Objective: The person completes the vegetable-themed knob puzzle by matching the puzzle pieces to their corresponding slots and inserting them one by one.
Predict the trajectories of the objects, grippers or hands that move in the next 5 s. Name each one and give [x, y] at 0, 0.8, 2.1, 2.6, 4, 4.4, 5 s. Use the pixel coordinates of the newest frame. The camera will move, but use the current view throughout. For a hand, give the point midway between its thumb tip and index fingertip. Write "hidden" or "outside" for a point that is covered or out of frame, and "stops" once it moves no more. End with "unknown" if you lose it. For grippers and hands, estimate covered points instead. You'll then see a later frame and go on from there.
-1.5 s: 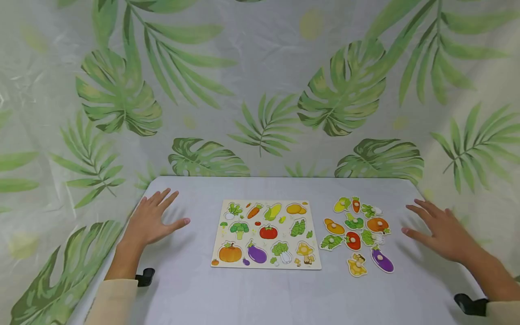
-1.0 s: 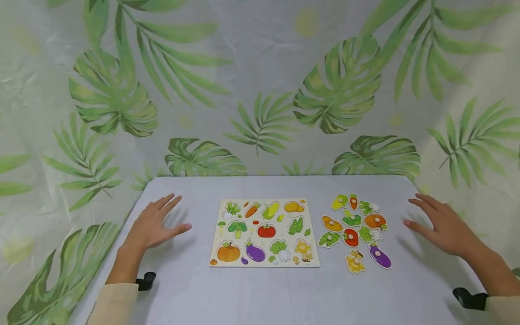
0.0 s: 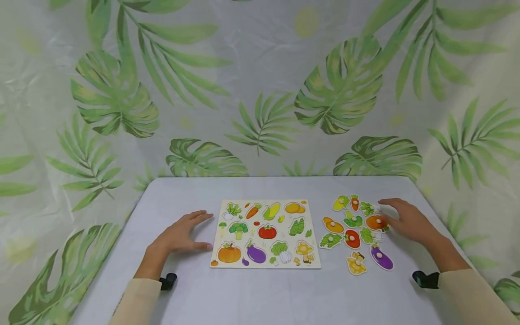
white radish puzzle piece with green leaves: [370, 209] [369, 209] [341, 204] [312, 202] [246, 209] [231, 212] [229, 213]
right hand: [380, 210] [372, 209] [344, 204] [314, 202] [248, 209] [237, 211] [234, 213]

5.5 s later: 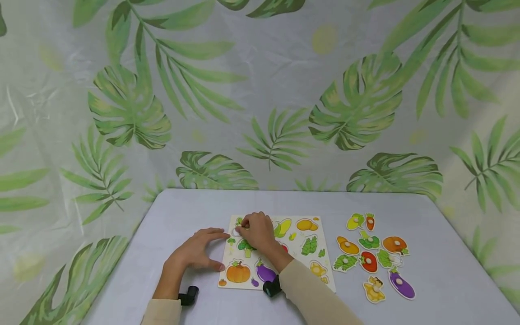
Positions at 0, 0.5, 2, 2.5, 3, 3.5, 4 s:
right hand: [243, 226] [256, 223] [352, 210] [371, 215] [373, 222] [373, 221] [378, 221]

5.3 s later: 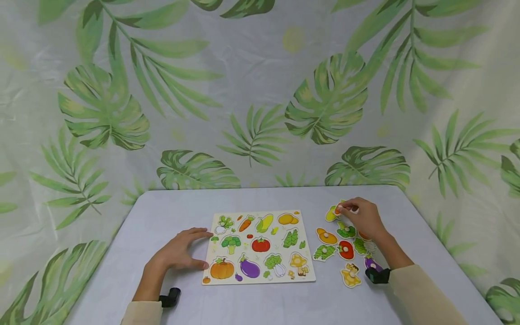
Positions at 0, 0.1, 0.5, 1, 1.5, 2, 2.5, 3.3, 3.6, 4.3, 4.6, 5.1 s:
orange carrot puzzle piece: [340, 209] [337, 209] [330, 206] [316, 203] [298, 204] [281, 208] [266, 213] [247, 222] stops
right hand: [342, 208] [340, 207] [333, 205] [318, 202] [302, 202] [285, 207] [270, 211] [252, 218] [248, 220] stops

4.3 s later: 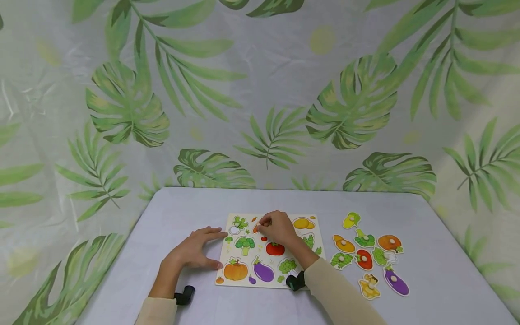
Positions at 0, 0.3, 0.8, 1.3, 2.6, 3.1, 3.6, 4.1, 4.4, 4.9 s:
right hand: [261, 226] [262, 226] [263, 225] [279, 220] [338, 213] [349, 216] [351, 219] [350, 219] [351, 217] [347, 216]

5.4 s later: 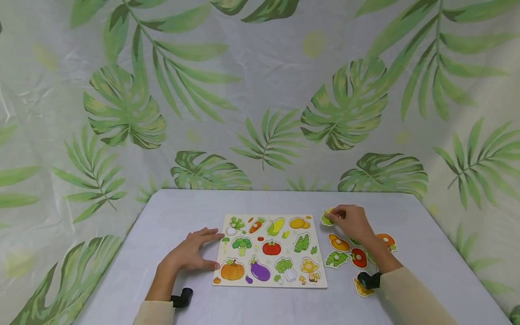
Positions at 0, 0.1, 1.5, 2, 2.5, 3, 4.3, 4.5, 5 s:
yellow corn puzzle piece: [328, 218] [326, 217] [284, 222] [276, 227] stops
right hand: [331, 216] [327, 216] [287, 220] [280, 224] [277, 225] [277, 225] [320, 224] [326, 228] [337, 238]

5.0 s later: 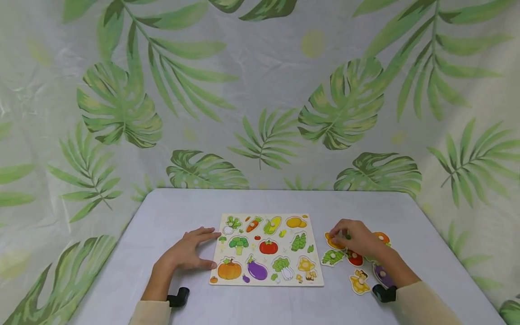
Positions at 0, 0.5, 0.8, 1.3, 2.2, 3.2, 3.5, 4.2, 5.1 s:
golden potato puzzle piece: [335, 241] [335, 241] [335, 241] [334, 238] [316, 221] [296, 221] stops
right hand: [333, 237] [335, 239] [335, 239] [335, 233] [319, 221] [300, 219] [298, 221] [298, 222] [311, 218]

